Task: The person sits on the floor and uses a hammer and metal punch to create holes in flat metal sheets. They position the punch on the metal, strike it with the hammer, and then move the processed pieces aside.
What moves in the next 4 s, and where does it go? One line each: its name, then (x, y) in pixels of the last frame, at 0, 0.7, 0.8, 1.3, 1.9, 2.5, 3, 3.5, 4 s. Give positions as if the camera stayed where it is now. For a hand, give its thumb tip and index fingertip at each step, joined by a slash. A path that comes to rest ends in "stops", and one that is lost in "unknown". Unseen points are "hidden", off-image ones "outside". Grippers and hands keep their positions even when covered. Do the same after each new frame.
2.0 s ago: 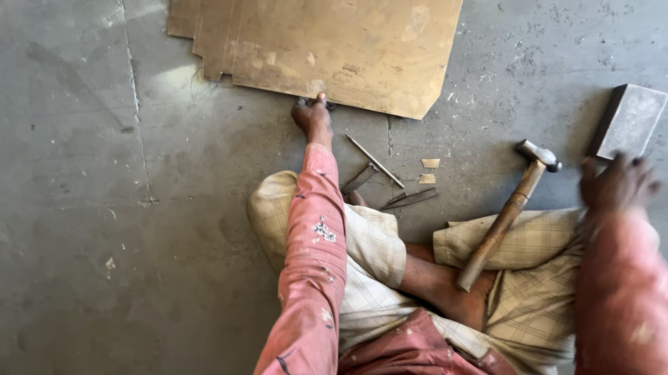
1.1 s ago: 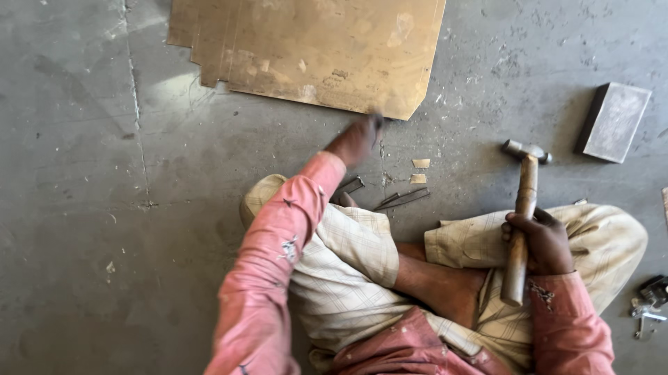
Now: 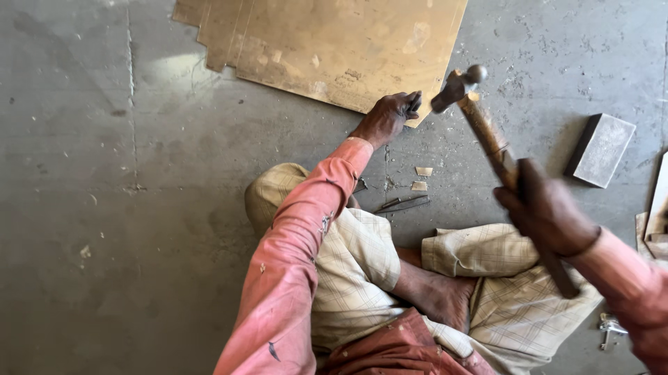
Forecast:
large notched brass-colored metal sheet: (329, 50) (329, 50) (329, 50) (325, 35) (388, 52) (386, 59) stops
wooden-handled ball-peen hammer: (501, 161) (490, 225) (482, 255) (476, 247) (480, 250) (481, 250) (660, 205) (603, 186) (483, 236)
long thin steel punch: (415, 102) (427, 110) (385, 108) (277, 87) (362, 120) (391, 88) (414, 90) (418, 99) (432, 96)
left hand: (419, 111)/(423, 103) (412, 105)/(406, 108) (406, 97)/(404, 102) (283, 73)/(287, 87) (373, 106)/(375, 112) (403, 87)/(399, 89) (422, 103)/(415, 101) (421, 107)/(424, 107) (420, 94)/(428, 87)
right hand: (512, 191)/(519, 190) (479, 241)/(480, 238) (473, 253)/(473, 249) (469, 256)/(468, 252) (470, 255)/(471, 253) (470, 256)/(471, 252) (556, 220)/(564, 222) (553, 210)/(564, 209) (473, 245)/(471, 239)

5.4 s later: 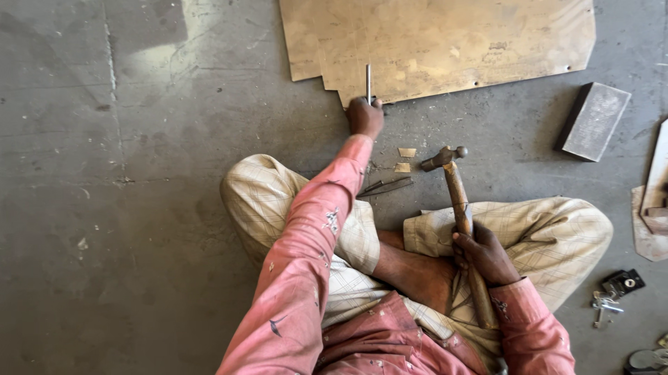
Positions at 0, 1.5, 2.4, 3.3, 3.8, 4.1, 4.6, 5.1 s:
large notched brass-colored metal sheet: (433, 44) (420, 46) (440, 39) (458, 35) stops
wooden-handled ball-peen hammer: (466, 229) (471, 156) (470, 234) (485, 207) (562, 173) (581, 179) (467, 207) (448, 232)
long thin steel punch: (368, 92) (389, 83) (318, 89) (392, 69) (406, 76) (404, 75) (419, 57) (395, 126)
left hand: (380, 99)/(377, 106) (398, 80)/(403, 72) (334, 79)/(326, 89) (403, 76)/(401, 76) (413, 86)/(411, 87) (411, 95)/(416, 86) (413, 88)/(420, 84) (400, 133)/(395, 129)
right hand: (455, 237)/(454, 235) (478, 192)/(491, 186) (462, 242)/(460, 237) (478, 234)/(481, 228) (498, 172)/(506, 166) (532, 192)/(543, 182) (462, 216)/(463, 217) (552, 132)/(599, 124)

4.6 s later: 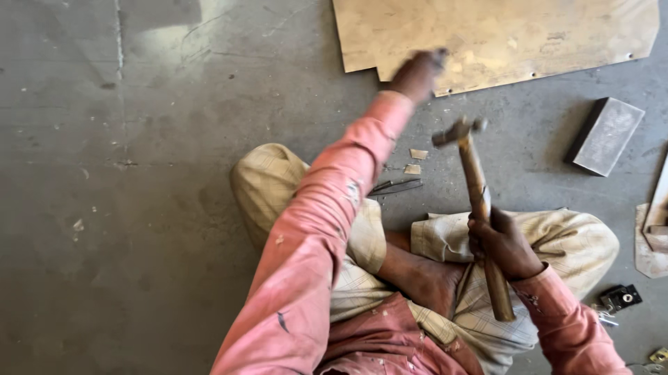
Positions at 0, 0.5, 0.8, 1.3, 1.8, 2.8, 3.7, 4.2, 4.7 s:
large notched brass-colored metal sheet: (485, 40) (485, 40) (486, 34) (497, 23) (490, 34) (480, 36) (463, 37) (460, 29) (469, 25)
wooden-handled ball-peen hammer: (482, 214) (461, 238) (461, 238) (461, 238) (486, 210) (565, 99) (471, 126) (470, 115) (499, 188)
long thin steel punch: (438, 59) (410, 126) (382, 160) stops
rectangular steel block: (606, 136) (606, 136) (611, 126) (445, 117) stops
left hand: (428, 90)/(435, 87) (412, 135)/(407, 130) (350, 80)/(355, 82) (371, 74)/(379, 67) (372, 26)/(352, 43) (351, 37)/(349, 53) (320, 24)/(318, 41) (319, 22)/(317, 40) (381, 87)/(376, 101)
right hand: (471, 223)/(470, 224) (561, 145)/(608, 140) (570, 150)/(619, 126) (477, 145)/(492, 141) (479, 253)/(482, 233) (501, 160)/(505, 161) (482, 170)/(491, 168) (482, 161)/(496, 151) (489, 216)/(486, 217)

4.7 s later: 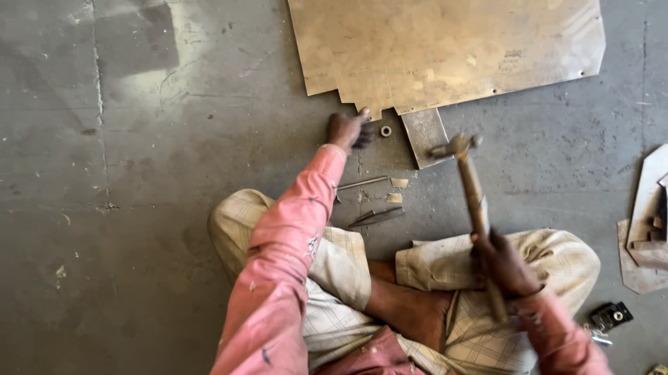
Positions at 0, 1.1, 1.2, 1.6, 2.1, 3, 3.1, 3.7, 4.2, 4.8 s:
large notched brass-colored metal sheet: (444, 50) (388, 67) (387, 70) (389, 72) (367, 69) (322, 74) (324, 70) (324, 73) (324, 73) (339, 54)
wooden-handled ball-peen hammer: (478, 214) (468, 145) (524, 112) (478, 139) (502, 143) (598, 206) (586, 187) (572, 138) (471, 146) (443, 272)
left hand: (363, 106)/(358, 120) (366, 118)/(364, 122) (366, 120)/(364, 124) (367, 116)/(366, 119) (333, 103)/(340, 108) (366, 113)/(358, 111) (375, 115)/(358, 113) (376, 112)/(353, 109) (376, 113)/(357, 114) (278, 80)/(292, 91)
right hand: (472, 235)/(469, 235) (476, 191)/(488, 183) (511, 179)/(515, 183) (478, 188)/(493, 177) (495, 197)/(513, 189) (601, 225)/(602, 216) (575, 209)/(582, 198) (510, 187)/(497, 192) (484, 185)/(499, 179) (459, 280)/(467, 285)

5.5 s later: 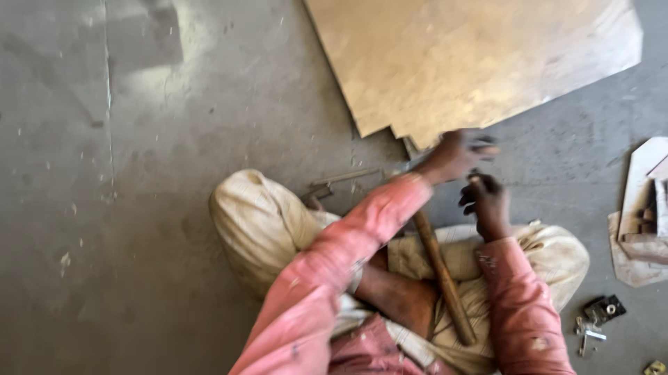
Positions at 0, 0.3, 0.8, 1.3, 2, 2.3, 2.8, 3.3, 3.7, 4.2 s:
large notched brass-colored metal sheet: (470, 57) (469, 63) (496, 18) (319, 34) (319, 64) (314, 72) (316, 89) (318, 98) (320, 108) (319, 101)
small metal ring die: (393, 139) (393, 139) (393, 139) (393, 139) (393, 139) (416, 152) (417, 151) hidden hidden hidden
short dark metal punch: (319, 193) (319, 193) (319, 193) hidden hidden hidden hidden hidden hidden (365, 181)
left hand: (503, 148)/(503, 135) (430, 160)/(420, 145) (423, 163)/(417, 138) (361, 122)/(360, 118) (362, 142)/(357, 132) (360, 146)/(360, 139) (363, 150)/(357, 137) (367, 158)/(363, 149) (356, 172)/(342, 174) (366, 186)/(367, 187)
right hand: (476, 179)/(469, 180) (561, 108)/(538, 116) (646, 55)/(646, 53) (447, 128)/(467, 110) (395, 187)/(397, 155) (417, 146)/(416, 132) (420, 131)/(418, 140) (422, 137)/(420, 146) (420, 140)/(421, 144) (470, 218)/(471, 222)

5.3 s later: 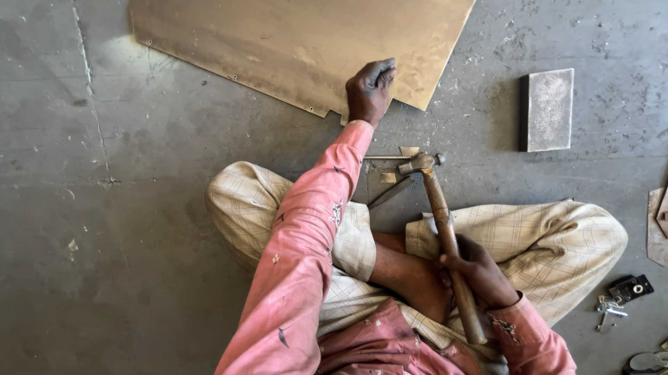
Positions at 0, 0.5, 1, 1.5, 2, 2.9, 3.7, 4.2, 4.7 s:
large notched brass-colored metal sheet: (308, 47) (308, 47) (308, 47) (308, 47) (308, 47) (308, 47) (308, 47) outside outside
wooden-handled ball-peen hammer: (447, 237) (466, 213) (443, 116) (457, 107) (447, 119) (467, 201) stops
left hand: (391, 71)/(388, 63) (396, 70)/(394, 63) (394, 79)/(377, 65) (395, 79)/(380, 70) (394, 78)/(379, 70) (386, 84)/(390, 78) (288, 70)/(282, 67) (281, 86)/(246, 65) (487, 104)/(460, 66)
right hand: (442, 258)/(436, 239) (460, 238)/(457, 221) (451, 155)/(461, 143) (463, 148)/(474, 145) (462, 156)/(470, 147) (458, 211)/(451, 206) (373, 141)/(365, 140) (529, 94)/(524, 82) outside

